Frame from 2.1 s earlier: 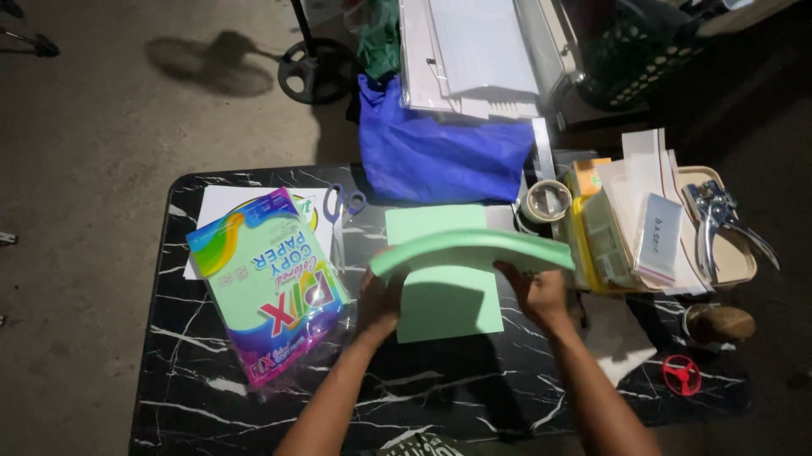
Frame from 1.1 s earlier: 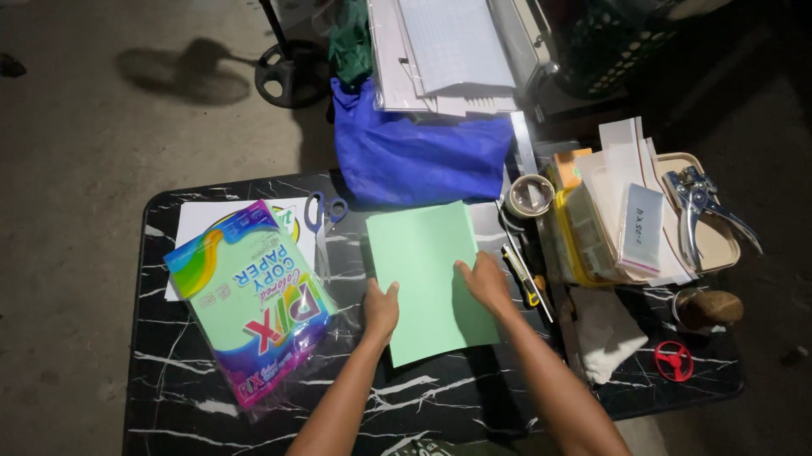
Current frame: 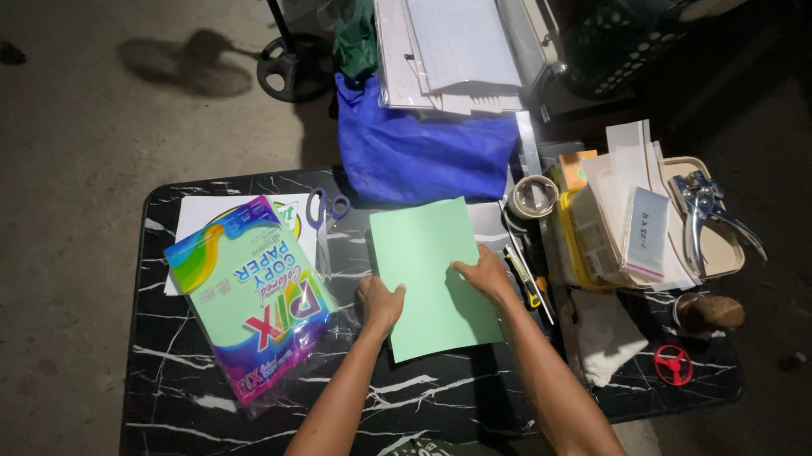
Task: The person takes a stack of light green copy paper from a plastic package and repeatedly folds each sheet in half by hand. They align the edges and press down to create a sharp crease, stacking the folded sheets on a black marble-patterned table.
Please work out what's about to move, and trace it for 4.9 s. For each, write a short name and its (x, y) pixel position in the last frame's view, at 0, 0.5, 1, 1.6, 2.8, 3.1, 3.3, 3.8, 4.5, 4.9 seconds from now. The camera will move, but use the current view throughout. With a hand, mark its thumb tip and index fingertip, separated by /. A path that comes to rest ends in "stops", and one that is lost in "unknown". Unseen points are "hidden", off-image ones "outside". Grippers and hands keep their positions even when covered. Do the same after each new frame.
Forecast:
stack of light green paper: (435, 279) (436, 282) (435, 281) (435, 268) (452, 270) (453, 276) (445, 281) (452, 267) (434, 263) (435, 262)
left hand: (404, 287)/(385, 277) (404, 288)/(383, 277) (406, 289)/(384, 281) (374, 301)/(382, 290) (399, 297)/(390, 261) (393, 301)/(392, 270) (396, 301)/(392, 271) (387, 296)/(389, 264) (386, 287)/(372, 259) (385, 282)/(375, 259)
right hand: (454, 265)/(470, 252) (456, 268)/(475, 253) (457, 263)/(460, 252) (495, 287)/(488, 277) (502, 277)/(511, 256) (512, 285)/(524, 219) (495, 297)/(502, 246) (516, 291)/(507, 242) (474, 272)/(482, 254) (483, 264)/(488, 233)

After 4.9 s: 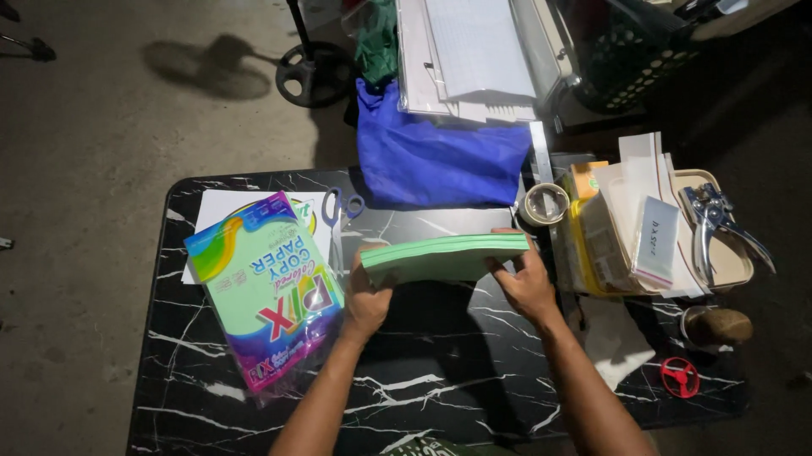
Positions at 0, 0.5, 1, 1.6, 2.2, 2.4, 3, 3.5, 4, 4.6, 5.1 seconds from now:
stack of light green paper: (444, 258) (442, 259) (463, 256) (446, 260) (442, 256) (442, 259) (439, 263) (441, 261) (440, 261) (415, 261) (449, 278)
left hand: (395, 276)/(387, 252) (392, 278)/(386, 253) (393, 279)/(387, 252) (396, 281)/(391, 257) (379, 286)/(387, 255) (385, 284)/(387, 255) (383, 290)/(387, 257) (386, 286)/(384, 256) (387, 287)/(386, 257) (383, 287)/(381, 285) (404, 313)/(404, 303)
right hand: (490, 263)/(497, 234) (500, 256)/(521, 199) (376, 314)/(377, 243) (612, 226)/(558, 182) (492, 254)/(492, 239) (492, 258)/(493, 240) (513, 277)/(508, 228) (502, 275)/(525, 198) (481, 264)/(484, 249) (508, 323)/(495, 290) (489, 375)/(484, 358)

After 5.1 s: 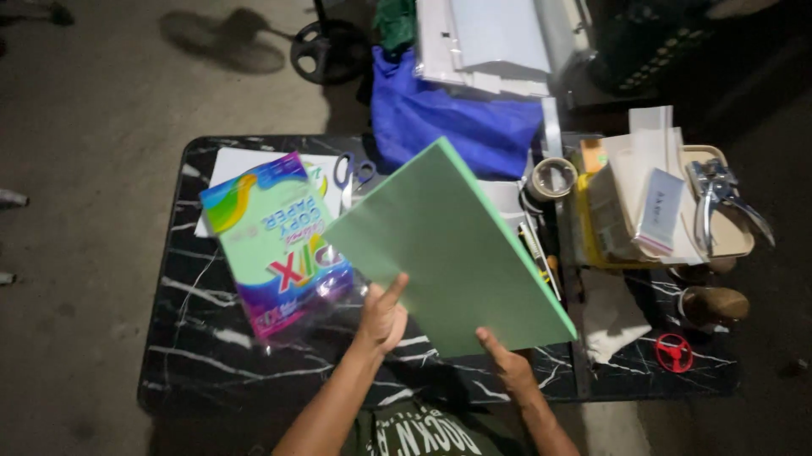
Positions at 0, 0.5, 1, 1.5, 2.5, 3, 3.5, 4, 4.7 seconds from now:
stack of light green paper: (447, 251) (475, 339) (366, 399) (374, 357) (347, 367) (353, 358) (365, 354) (357, 355) (345, 367)
colorful plastic copy paper package: (279, 246) (279, 246) (251, 261) (250, 267) (255, 259) (257, 255) (258, 258) (253, 262) (258, 269)
left hand: (402, 279)/(401, 270) (360, 359)/(358, 340) (273, 345)/(288, 318) (274, 357)/(290, 333) (251, 344)/(250, 337) (241, 337)/(236, 338) (250, 337)/(239, 340) (249, 352)/(241, 355) (255, 367)/(247, 371)
right hand: (483, 347)/(479, 332) (510, 377)/(511, 366) (416, 410)/(424, 387) (409, 378)/(424, 360) (374, 389)/(382, 370) (387, 389)/(386, 373) (399, 380)/(406, 366) (391, 383)/(392, 370) (376, 398)/(368, 386)

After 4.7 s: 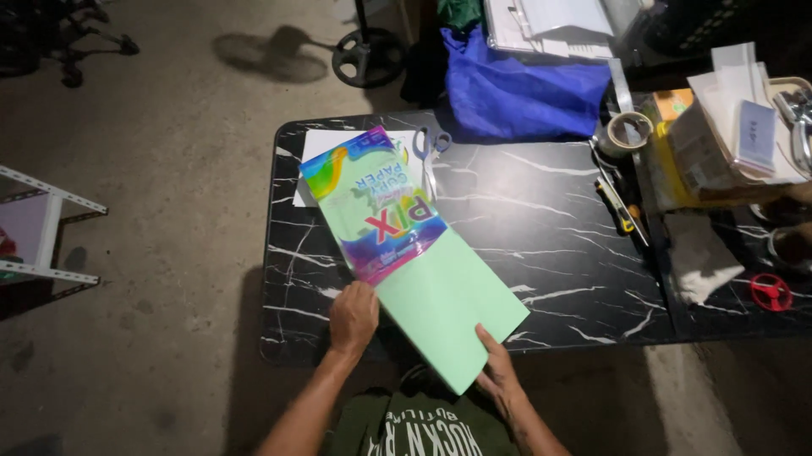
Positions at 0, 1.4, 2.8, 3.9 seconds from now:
stack of light green paper: (444, 304) (430, 298) (422, 287) (420, 293)
left hand: (375, 292)/(369, 295) (366, 284)/(353, 282) (371, 286)/(369, 282) (438, 255)/(443, 251)
right hand: (479, 328)/(465, 322) (458, 329)/(454, 320) (439, 325)/(436, 317) (431, 325)/(428, 313)

